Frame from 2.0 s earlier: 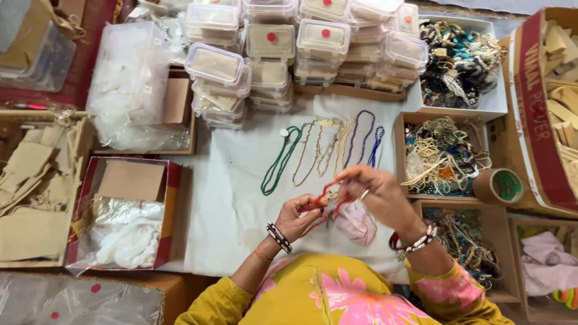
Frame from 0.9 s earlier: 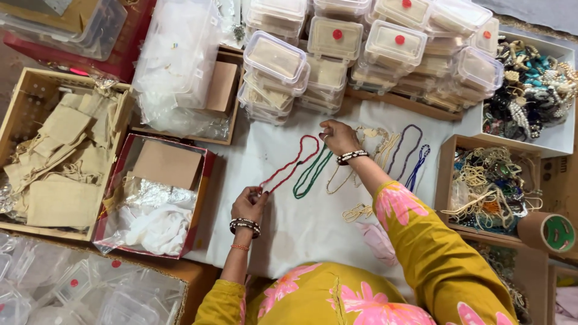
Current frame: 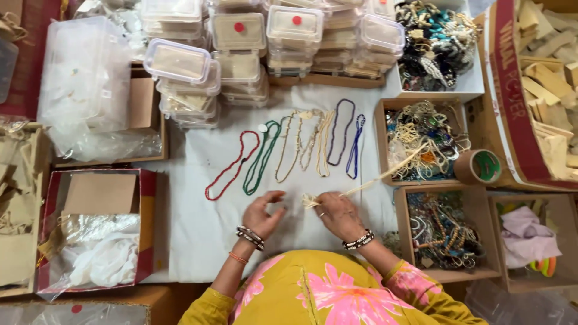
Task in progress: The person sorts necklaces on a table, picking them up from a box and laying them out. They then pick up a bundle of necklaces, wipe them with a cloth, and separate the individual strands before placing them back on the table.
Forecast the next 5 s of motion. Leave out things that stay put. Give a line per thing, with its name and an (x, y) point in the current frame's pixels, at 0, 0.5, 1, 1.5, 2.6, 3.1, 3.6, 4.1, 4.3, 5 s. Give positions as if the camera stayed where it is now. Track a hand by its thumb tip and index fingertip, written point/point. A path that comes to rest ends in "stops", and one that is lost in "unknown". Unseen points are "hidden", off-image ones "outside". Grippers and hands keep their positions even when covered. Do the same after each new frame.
cream bead necklace strands: (316, 200) (307, 208) (299, 197) (275, 206) (257, 199) (252, 199) (327, 188) (290, 197) stops
left hand: (280, 203)/(278, 192) (280, 205)/(284, 201) (260, 206)/(260, 199) (225, 206)/(227, 197) (204, 202)/(204, 194) (226, 204)/(221, 202) (242, 188)/(243, 188) (285, 197)/(288, 197) (289, 199)/(292, 201) (288, 205)/(283, 207)
right hand: (317, 208)/(319, 203) (342, 208)/(341, 205) (350, 203)/(347, 198) (336, 197)/(335, 197) (328, 199)/(329, 197) (340, 194)/(338, 190) (354, 193)/(351, 189) (295, 203)/(294, 200) (294, 208)/(296, 206) (325, 221)/(327, 205)

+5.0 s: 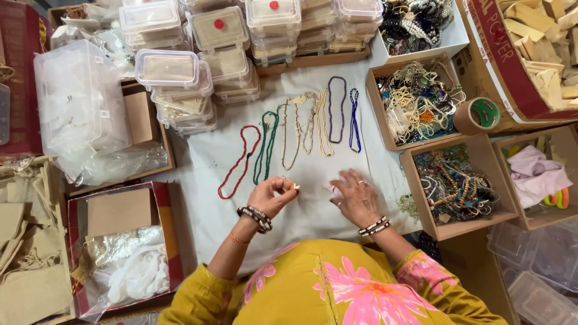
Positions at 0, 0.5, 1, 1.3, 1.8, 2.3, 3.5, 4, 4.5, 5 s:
cream bead necklace strands: (295, 187) hidden (340, 198) (323, 191) (319, 177) (322, 175) (337, 177) stops
cream bead necklace: (323, 124) (323, 124) (323, 124) (323, 124) (323, 124) (323, 124) (323, 124) (301, 164) (318, 167) (326, 173)
pale pink cloth: (343, 190) (378, 194) (396, 193) stops
left hand: (295, 191)/(290, 195) (325, 172)/(317, 171) (307, 184)/(300, 181) (293, 189)/(288, 188) (291, 184)/(286, 186) (288, 184)/(282, 183) (271, 196)/(271, 192) (316, 174)/(311, 148) (289, 183)/(291, 188) (296, 183)/(297, 179)
right hand: (333, 200)/(332, 184) (356, 192)/(365, 163) (327, 200)/(323, 201) (340, 193)/(338, 196) (344, 172)/(340, 171) (347, 170)/(348, 168) (330, 159)/(326, 159) (304, 163)/(306, 160) (345, 156)/(344, 156) (355, 169)/(354, 169)

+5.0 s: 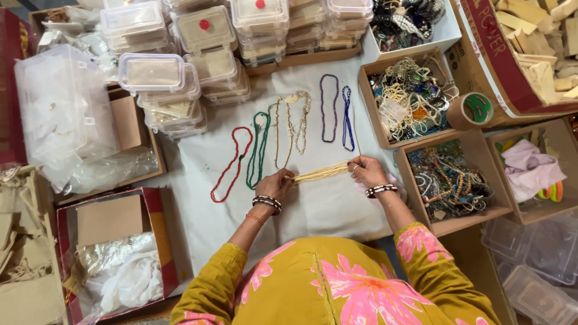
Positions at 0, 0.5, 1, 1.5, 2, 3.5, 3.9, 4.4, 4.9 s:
cream bead necklace: (321, 170) (324, 163) (320, 185) (320, 186) (307, 182) (314, 175) (321, 171) hidden hidden
left hand: (291, 181)/(291, 177) (291, 181)/(292, 178) (326, 193)/(324, 176) (325, 192)/(319, 189) (295, 175)/(294, 175) (283, 184)/(276, 185) (272, 192)/(267, 191) (266, 189)/(264, 188) (263, 187)/(261, 185)
right hand: (350, 165)/(349, 166) (359, 149)/(355, 149) (331, 186)/(330, 184) (323, 184)/(325, 173) (320, 189)/(316, 194) (344, 171)/(344, 171) (384, 157)/(382, 155) (410, 97)/(409, 96) (415, 86)/(418, 86)

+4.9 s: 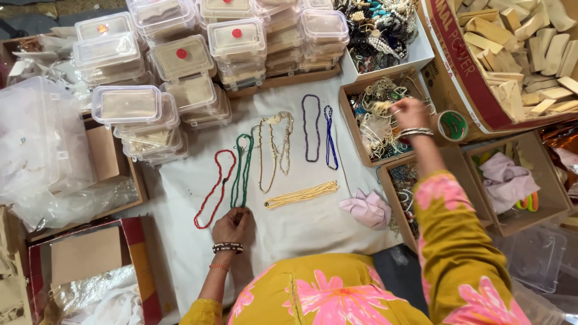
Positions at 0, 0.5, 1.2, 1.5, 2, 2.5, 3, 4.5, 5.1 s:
cream multi-strand bead necklace: (383, 108) (394, 140) (293, 198) (293, 205) (274, 221) (263, 214) (285, 223) (281, 218) (289, 205)
left hand: (246, 214)/(244, 211) (270, 204)/(271, 198) (258, 216)/(260, 211) (251, 215)/(255, 213) (274, 227)/(279, 224) (226, 214)/(232, 216) (277, 236)/(280, 222) (288, 234)/(294, 227) (267, 230)/(273, 230)
right hand: (391, 109)/(393, 109) (423, 122)/(419, 117) (349, 173)/(342, 171) (347, 183)/(342, 187) (273, 239)/(267, 223) (300, 212)/(294, 216) (290, 218)/(284, 225) (293, 208)/(289, 208) (326, 189)/(325, 184)

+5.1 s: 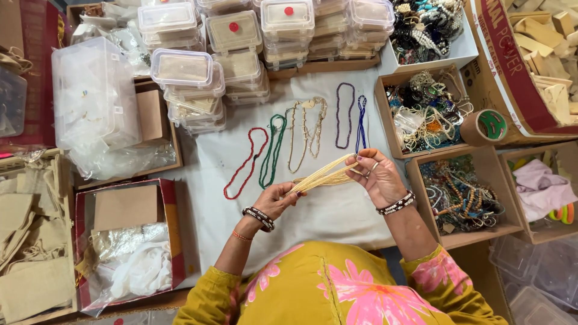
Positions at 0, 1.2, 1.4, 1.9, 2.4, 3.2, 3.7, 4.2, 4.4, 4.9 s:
cream multi-strand bead necklace: (323, 173) (330, 177) (331, 179) (374, 182) (363, 179) (363, 180) (374, 184) (317, 196) (314, 193) (314, 177)
left hand: (299, 195)/(304, 197) (292, 194)/(296, 188) (292, 197)/(296, 190) (328, 209)/(332, 187) (294, 194)/(300, 186) (294, 193)/(300, 184) (314, 191)/(316, 180) (299, 202)/(301, 190) (297, 197)/(296, 194) (284, 184)/(279, 186)
right hand: (362, 159)/(362, 155) (367, 165)/(364, 159) (362, 171)/(359, 164) (334, 200)/(332, 193) (466, 141)/(483, 130) outside (313, 203)/(307, 180) (308, 207)/(314, 210) (316, 205)/(321, 209) (344, 182)/(342, 187)

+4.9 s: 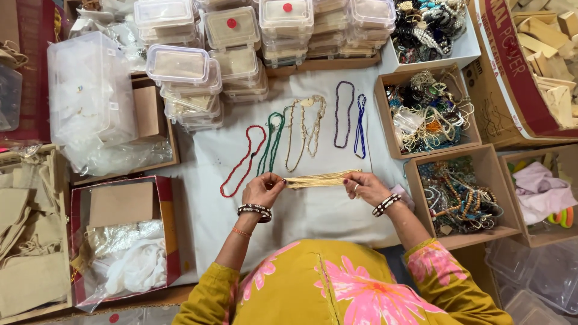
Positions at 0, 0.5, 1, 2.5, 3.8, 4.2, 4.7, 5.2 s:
cream multi-strand bead necklace: (314, 182) (321, 176) (326, 174) (353, 169) (353, 169) (353, 169) (353, 169) hidden
tangled cream bead necklace: hidden hidden hidden hidden (354, 165) (305, 174) (305, 174) (311, 176)
left hand: (284, 183)/(279, 184) (290, 183)/(287, 185) (291, 185)/(287, 188) (280, 185)/(281, 185) (331, 181)/(339, 185) (295, 167)/(306, 169) (295, 160)/(310, 157) (266, 164)/(275, 158)
right hand: (345, 181)/(343, 186) (355, 173)/(352, 170) (359, 173)/(357, 169) (418, 132)/(423, 120) (418, 149)/(411, 150) (500, 97)/(501, 93) (315, 196)/(308, 188) (350, 178)/(346, 166)

